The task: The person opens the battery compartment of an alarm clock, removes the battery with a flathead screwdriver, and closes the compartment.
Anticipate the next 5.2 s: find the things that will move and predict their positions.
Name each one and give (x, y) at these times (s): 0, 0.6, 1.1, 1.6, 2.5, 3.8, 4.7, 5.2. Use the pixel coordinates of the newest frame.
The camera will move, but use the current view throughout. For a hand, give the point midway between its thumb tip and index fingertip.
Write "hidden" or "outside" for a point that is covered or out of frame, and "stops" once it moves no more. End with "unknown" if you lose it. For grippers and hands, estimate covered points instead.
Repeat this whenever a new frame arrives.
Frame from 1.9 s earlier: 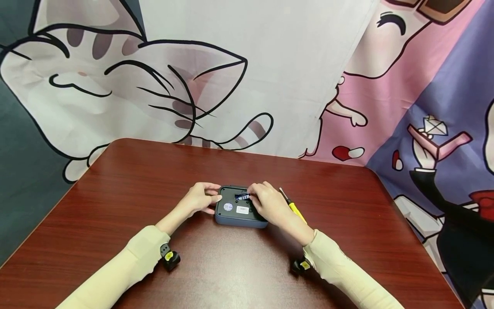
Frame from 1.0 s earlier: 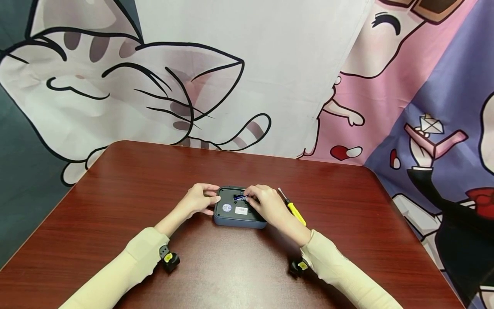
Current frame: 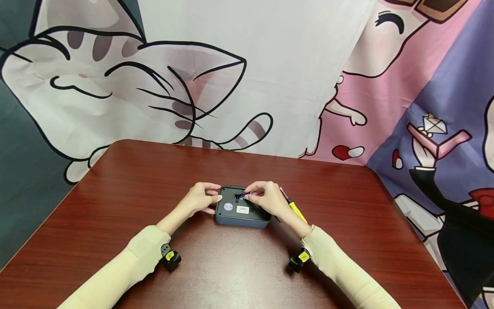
small blue battery: (243, 196) (245, 196) (249, 197) (259, 198) (282, 198) (300, 200) stops
right hand: (244, 196) (247, 195) (253, 195) (263, 197) (286, 198) (304, 200) (303, 205) (302, 206)

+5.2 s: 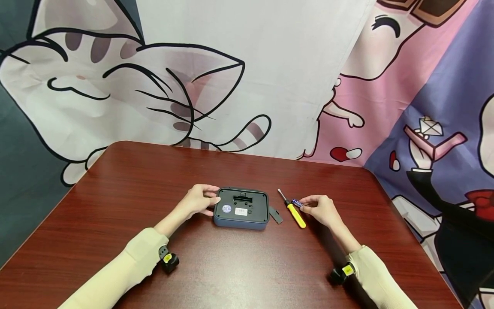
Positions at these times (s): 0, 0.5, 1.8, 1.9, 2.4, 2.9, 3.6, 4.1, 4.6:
right hand: (301, 207) (300, 205) (287, 202) (286, 203) (281, 207) (278, 210) stops

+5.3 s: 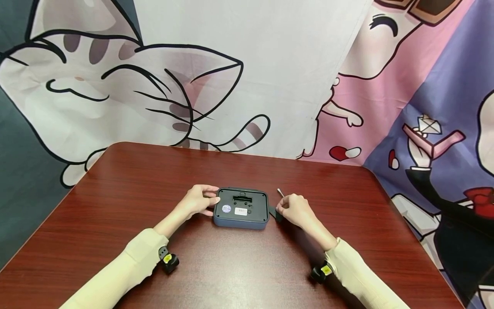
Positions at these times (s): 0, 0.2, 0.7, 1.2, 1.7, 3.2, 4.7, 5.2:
black plastic battery cover: (274, 213) (274, 211) (275, 207) (275, 201) (275, 196) (251, 196) (241, 196) (240, 195)
right hand: (278, 211) (278, 209) (279, 204) (281, 199) (279, 195) (255, 195) (242, 192) (241, 192)

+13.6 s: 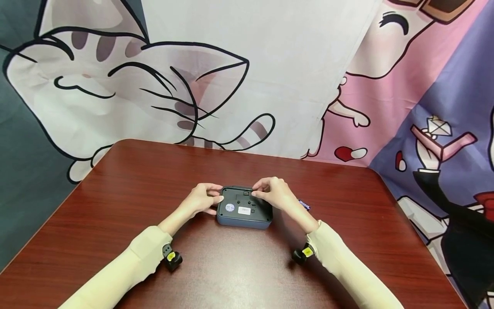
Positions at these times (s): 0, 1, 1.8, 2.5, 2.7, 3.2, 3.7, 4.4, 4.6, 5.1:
right hand: (252, 193) (269, 198) (268, 202) (266, 205) (266, 205) (264, 206) (264, 202) (266, 202) (268, 200) (272, 202)

